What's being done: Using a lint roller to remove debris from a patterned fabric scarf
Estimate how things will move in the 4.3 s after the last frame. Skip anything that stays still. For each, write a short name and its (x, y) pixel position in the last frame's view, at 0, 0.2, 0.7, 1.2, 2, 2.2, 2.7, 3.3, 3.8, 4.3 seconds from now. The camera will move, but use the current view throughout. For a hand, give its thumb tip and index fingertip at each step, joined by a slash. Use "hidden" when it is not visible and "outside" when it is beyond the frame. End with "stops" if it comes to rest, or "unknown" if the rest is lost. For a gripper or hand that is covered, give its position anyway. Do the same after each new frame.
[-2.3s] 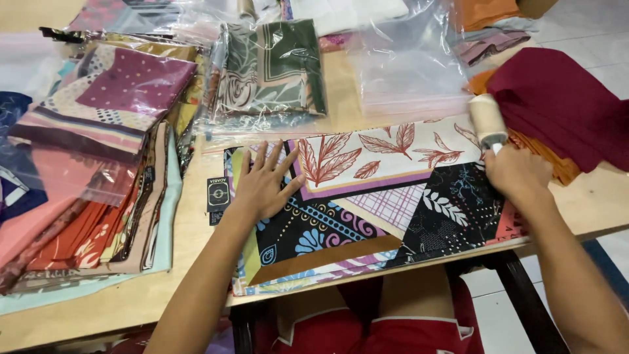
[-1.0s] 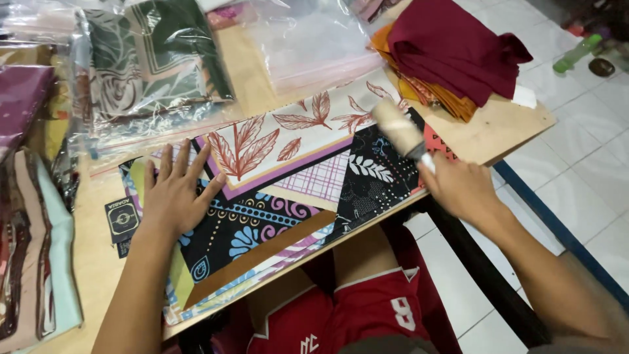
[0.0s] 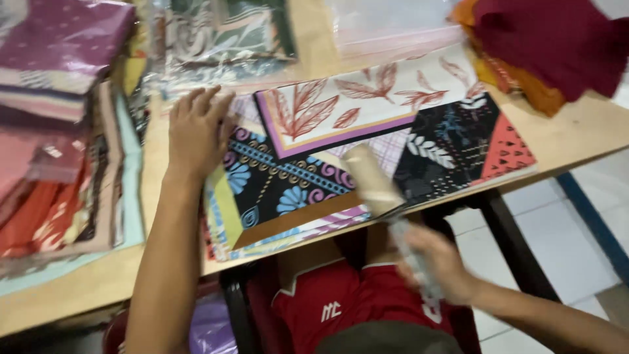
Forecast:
lint roller: (378, 192) (300, 219) (241, 185) (209, 141) (189, 66) (216, 82) (233, 105) (281, 64) (319, 60) (369, 70)
left hand: (230, 119)/(232, 94) (171, 97)/(171, 79) (145, 100)/(146, 82) (123, 100)/(122, 86) (188, 114)/(138, 89) (211, 149)/(128, 90) (212, 154)/(132, 97) (210, 153)/(138, 100) stops
right hand: (411, 240)/(397, 237) (312, 268)/(312, 279) (242, 223)/(240, 240) (201, 167)/(202, 178) (232, 108)/(225, 97) (255, 92)/(244, 77) (273, 98)/(256, 86) (318, 72)/(311, 53) (355, 64)/(349, 44) (406, 68)/(396, 53)

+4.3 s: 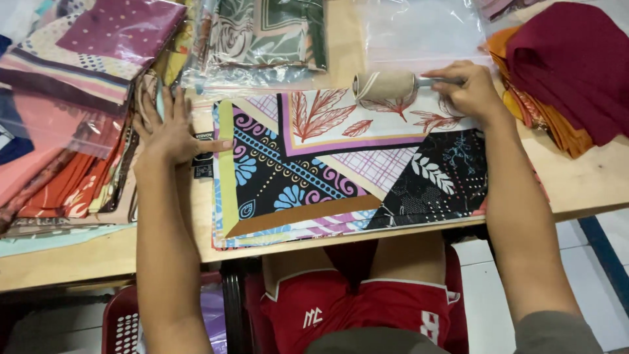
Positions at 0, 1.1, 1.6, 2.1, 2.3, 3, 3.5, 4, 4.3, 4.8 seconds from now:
lint roller: (395, 86) (481, 74) (534, 30) (513, 87) (525, 95) (526, 137) (528, 164) (366, 226) (259, 208) (265, 258)
left hand: (231, 145)/(178, 85) (235, 145)/(184, 74) (258, 129)/(248, 105) (256, 129)/(247, 98) (249, 118)/(230, 88) (224, 102)/(220, 98) (220, 106)/(214, 98) (216, 104)/(214, 91) (220, 110)/(218, 97) (222, 111)/(219, 98)
right hand: (432, 87)/(423, 72) (523, 88)/(519, 70) (557, 65)/(559, 77) (540, 128)/(551, 119) (546, 136)/(553, 139) (548, 180)/(536, 196) (546, 218)/(550, 216) (416, 238)/(411, 220) (308, 210)/(302, 199) (315, 239)/(306, 227)

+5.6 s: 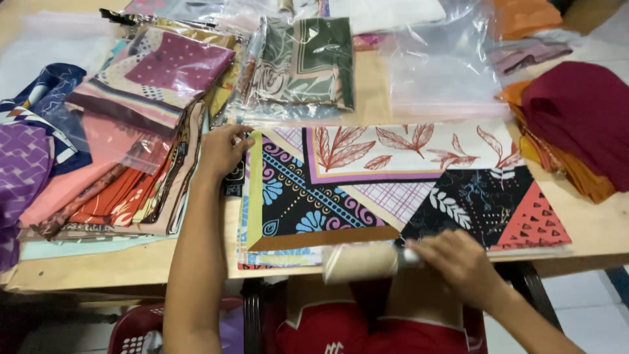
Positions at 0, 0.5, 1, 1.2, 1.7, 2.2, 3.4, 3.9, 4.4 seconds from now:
lint roller: (371, 262) (411, 240) (450, 257) (486, 234) (520, 229) (507, 224) (307, 124) (321, 146) (517, 137)
left hand: (254, 141)/(252, 130) (252, 140)/(252, 129) (253, 139)/(252, 130) (252, 141)/(251, 130) (248, 140)/(250, 129) (250, 139)/(249, 127) (259, 184)/(231, 119) (285, 184)/(272, 135) (284, 179)/(271, 131)
right hand: (434, 255)/(412, 242) (484, 265)/(451, 234) (492, 266)/(484, 242) (518, 247)/(519, 226) (562, 230)/(561, 235) (553, 232)/(550, 228) (341, 130)/(344, 120) (335, 174)/(351, 171) (511, 158)/(534, 173)

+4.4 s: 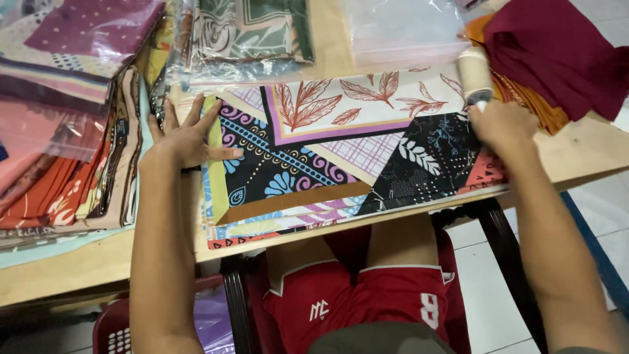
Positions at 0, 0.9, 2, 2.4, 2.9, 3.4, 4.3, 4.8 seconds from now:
lint roller: (477, 83) (414, 104) (417, 162) (444, 157) (491, 177) (316, 224) (414, 188) (247, 219)
left hand: (242, 155)/(219, 102) (245, 162)/(226, 96) (266, 223)/(274, 134) (269, 229)/(268, 138) (267, 241)/(266, 184) (248, 215)/(247, 177) (249, 226)/(240, 186) (226, 215)/(223, 185)
right hand: (472, 105)/(493, 118) (414, 142)/(437, 150) (428, 201)/(437, 212) (450, 208)/(459, 209) (507, 219)/(495, 231) (352, 268)/(349, 280) (433, 234)/(414, 243) (263, 254)/(245, 270)

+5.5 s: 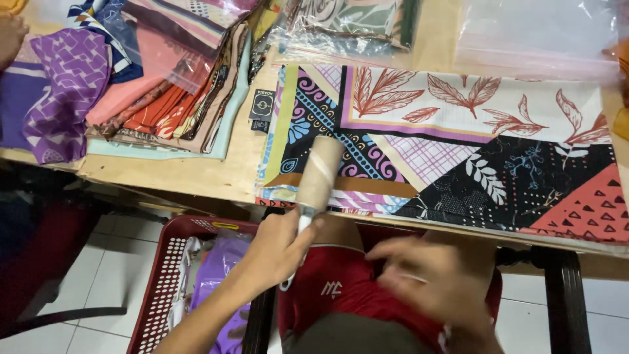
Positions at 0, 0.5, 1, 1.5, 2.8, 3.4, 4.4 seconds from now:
lint roller: (316, 184) (331, 143) (379, 106) (252, 82) (309, 87) (272, 89) (353, 105)
left hand: (319, 221)/(303, 239) (328, 177)/(319, 186) (372, 139)/(356, 145) (266, 112)/(249, 125) (308, 119)/(299, 132) (279, 115)/(257, 129) (348, 133)/(327, 139)
right hand: (384, 276)/(372, 258) (424, 183)/(451, 147) (421, 184)/(449, 146) (418, 182)/(445, 151) (467, 115)/(478, 89) (473, 119)/(487, 84) (478, 120)/(494, 88)

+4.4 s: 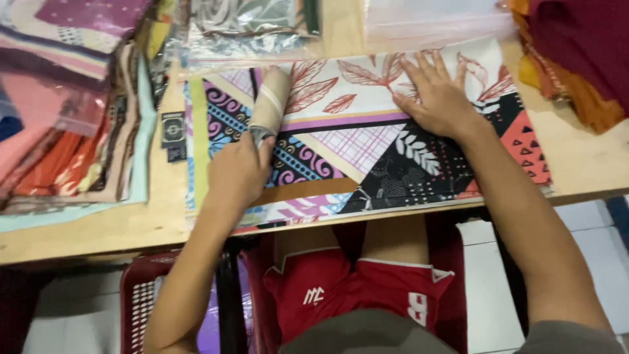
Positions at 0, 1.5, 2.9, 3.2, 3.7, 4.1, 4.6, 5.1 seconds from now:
lint roller: (268, 108) (263, 128) (235, 159) (271, 177) (523, 146) (294, 138) (479, 68) (353, 139)
left hand: (270, 139)/(252, 149) (262, 163)/(249, 173) (253, 211)/(280, 209) (240, 183)/(232, 149) (250, 184)/(232, 147) (243, 125)/(229, 91) (249, 124)/(232, 93) (250, 130)/(232, 97)
right hand: (393, 96)/(402, 60) (394, 90)/(400, 61) (264, 244)/(253, 218) (295, 236)/(318, 225) (515, 188)/(529, 205) (314, 183)/(338, 181) (472, 107)/(501, 116) (376, 187)/(398, 187)

